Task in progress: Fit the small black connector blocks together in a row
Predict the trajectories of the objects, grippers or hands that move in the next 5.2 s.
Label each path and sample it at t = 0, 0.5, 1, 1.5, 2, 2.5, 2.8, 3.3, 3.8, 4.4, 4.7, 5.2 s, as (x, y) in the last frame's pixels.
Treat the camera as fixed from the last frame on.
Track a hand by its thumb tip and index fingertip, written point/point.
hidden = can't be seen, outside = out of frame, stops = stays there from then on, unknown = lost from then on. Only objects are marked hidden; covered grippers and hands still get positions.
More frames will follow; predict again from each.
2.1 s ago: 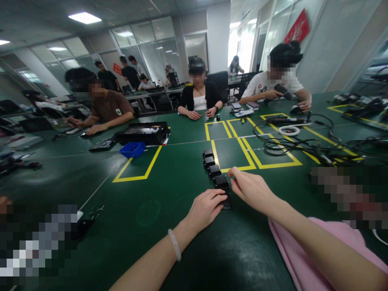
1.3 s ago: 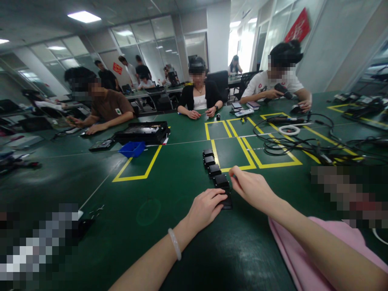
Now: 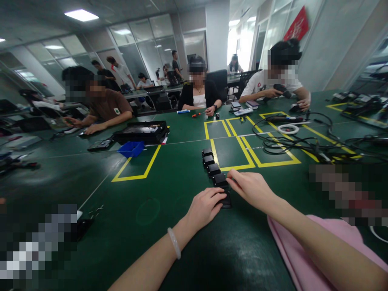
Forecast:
left hand: (221, 205)/(228, 197) (221, 205)/(226, 191) (221, 205)/(226, 190) (221, 205)/(227, 191) (221, 205)/(227, 193) (221, 205)/(228, 195) stops

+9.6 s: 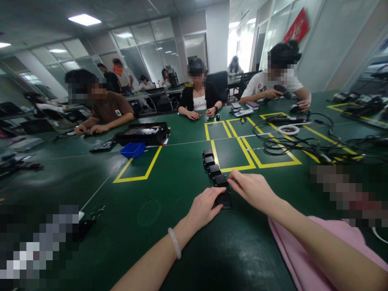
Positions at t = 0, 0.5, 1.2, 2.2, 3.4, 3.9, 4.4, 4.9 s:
small precision screwdriver: (233, 179) (232, 178) (233, 179) (233, 180) (234, 178) (233, 178) (236, 176) (246, 174)
left hand: (221, 206)/(227, 191) (222, 206)/(228, 195) (221, 205)/(228, 196) (223, 206)/(229, 196) (229, 192)/(228, 189) (230, 191)/(228, 191) (230, 190)/(227, 188) (211, 189)/(212, 189)
right hand: (230, 181)/(231, 180) (231, 181)/(230, 180) (232, 181)/(232, 181) (230, 181)/(231, 180) (232, 181)/(232, 180) (231, 180)/(232, 180) (235, 178)/(234, 178) (244, 170)/(241, 170)

